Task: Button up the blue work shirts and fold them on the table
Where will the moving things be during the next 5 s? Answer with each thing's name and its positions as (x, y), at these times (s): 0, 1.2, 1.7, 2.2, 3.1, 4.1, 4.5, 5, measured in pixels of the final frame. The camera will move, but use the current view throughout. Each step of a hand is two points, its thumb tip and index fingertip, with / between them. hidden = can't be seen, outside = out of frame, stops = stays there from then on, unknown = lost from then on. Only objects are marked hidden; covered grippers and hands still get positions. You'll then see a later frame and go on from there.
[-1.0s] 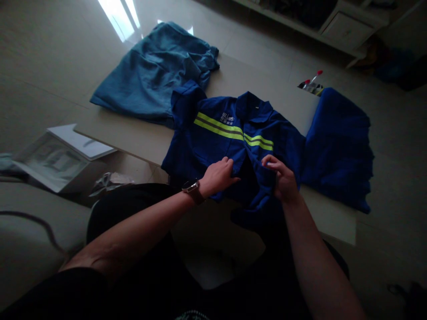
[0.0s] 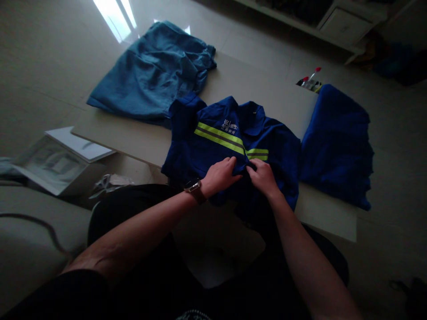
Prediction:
blue work shirt with yellow reflective stripes: (239, 166) (239, 175) (238, 179) (242, 179) (238, 179) (240, 180) (237, 176) (259, 218)
left hand: (239, 176)/(235, 168) (235, 176)/(235, 170) (241, 172)/(237, 165) (239, 163)/(242, 164) (214, 145)/(216, 131) unknown
right hand: (246, 167)/(243, 168) (266, 170)/(257, 159) (249, 161)/(248, 162) (251, 161)/(250, 164) (275, 157)/(270, 161) (349, 184)/(350, 177) (275, 161)/(278, 153) (370, 225)/(356, 212)

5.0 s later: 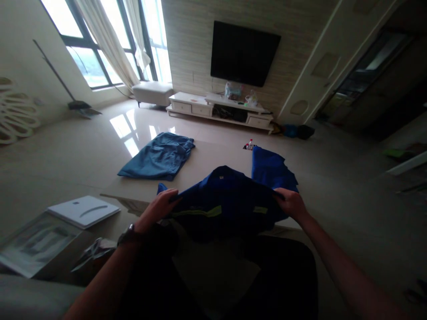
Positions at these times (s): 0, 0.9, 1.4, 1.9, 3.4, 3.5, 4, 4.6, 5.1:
blue work shirt with yellow reflective stripes: (227, 206) (223, 154) (219, 178) (220, 179) (219, 171) stops
left hand: (181, 198)/(177, 202) (204, 111)/(195, 98) (210, 216)/(207, 218) (208, 217)/(207, 217) (219, 200)/(218, 199) (220, 200)/(219, 199) (219, 200)/(218, 202) (217, 205)/(217, 207) (222, 216)/(226, 212)
right hand: (272, 195)/(270, 193) (266, 112)/(271, 108) (237, 203)/(240, 207) (240, 195)/(243, 198) (221, 198)/(221, 198) (221, 197)/(222, 199) (221, 198)/(222, 199) (219, 203)/(222, 207) (226, 195)/(231, 194)

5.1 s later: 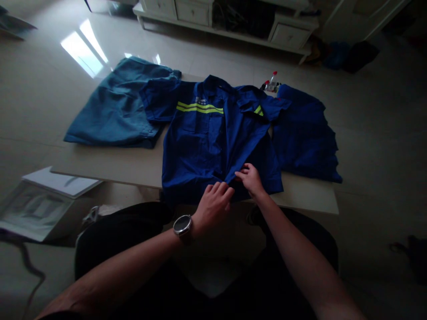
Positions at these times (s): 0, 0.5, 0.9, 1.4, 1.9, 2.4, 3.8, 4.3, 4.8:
blue work shirt with yellow reflective stripes: (222, 137) (223, 139) (224, 141) (224, 141) (224, 141) (224, 143) stops
left hand: (227, 205)/(233, 199) (226, 206)/(229, 208) (221, 206)/(221, 204) (222, 181)/(222, 178) (224, 170)/(221, 170) (225, 174)/(225, 172) (227, 176)/(223, 170) (227, 175)/(221, 170) (230, 184)/(226, 179)
right hand: (233, 171)/(240, 167) (238, 173)/(241, 168) (234, 174)/(237, 171) (232, 172)/(239, 167) (238, 171)/(239, 169) (236, 172)/(242, 168) (229, 173)/(231, 175) (229, 174)/(236, 170) (236, 171)/(245, 166)

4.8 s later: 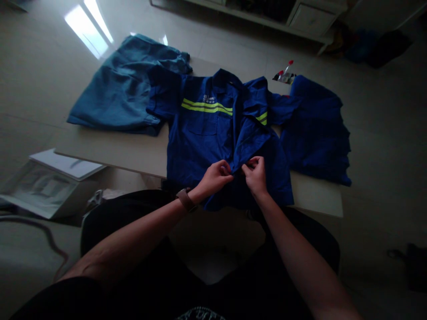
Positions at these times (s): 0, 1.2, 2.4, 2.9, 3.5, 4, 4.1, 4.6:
blue work shirt with yellow reflective stripes: (231, 138) (230, 146) (227, 145) (228, 146) (228, 146) (228, 150) (227, 153) (226, 154)
left hand: (233, 179)/(230, 173) (226, 170)/(227, 168) (226, 168)/(230, 167) (233, 171)/(232, 170) (230, 170)/(231, 167) (231, 180)/(230, 183) (229, 185)/(227, 189) (224, 167)/(227, 164)
right hand: (241, 166)/(250, 161) (247, 167)/(250, 166) (235, 168)/(234, 168) (235, 169)/(235, 170) (233, 164)/(237, 167) (245, 161)/(248, 158) (247, 161)/(247, 160) (241, 166)/(240, 166)

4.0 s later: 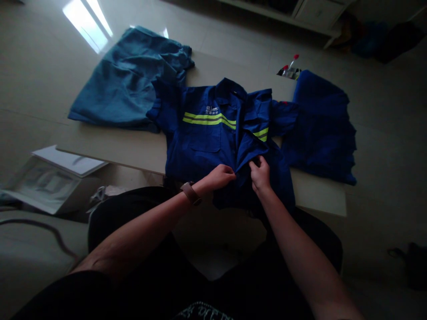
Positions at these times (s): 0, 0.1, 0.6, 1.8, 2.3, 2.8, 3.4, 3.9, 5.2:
blue work shirt with yellow reflective stripes: (231, 148) (230, 150) (229, 151) (229, 152) (229, 152) (228, 152) (228, 157) stops
left hand: (234, 179)/(232, 182) (232, 184)/(230, 187) (227, 165)/(230, 162) (228, 165)/(233, 164) (232, 164)/(233, 162) (231, 168)/(233, 160) (234, 171)/(230, 174) (237, 173)/(247, 160) (227, 158)/(230, 157)
right hand: (249, 159)/(251, 156) (250, 159)/(251, 157) (244, 164)/(243, 164) (238, 164)/(237, 165) (236, 165)/(236, 166) (243, 159)/(243, 161) (245, 162)/(242, 152) (253, 157)/(254, 157) (243, 158)/(241, 159)

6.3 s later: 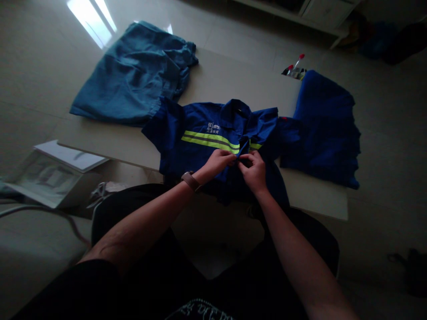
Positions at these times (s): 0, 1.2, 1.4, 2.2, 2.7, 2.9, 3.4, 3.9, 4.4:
left hand: (235, 159)/(236, 162) (232, 162)/(235, 159) (233, 164)/(236, 161) (234, 171)/(234, 172) (237, 154)/(235, 161) (247, 150)/(249, 151) (244, 148)/(251, 144) (238, 151)/(240, 149) (239, 153)/(242, 153)
right hand: (237, 161)/(238, 160) (240, 159)/(242, 161) (242, 158)/(243, 160) (244, 158)/(244, 156) (251, 160)/(244, 154) (252, 160)/(245, 156) (266, 159)/(262, 156) (261, 156)/(258, 155) (249, 151)/(251, 150)

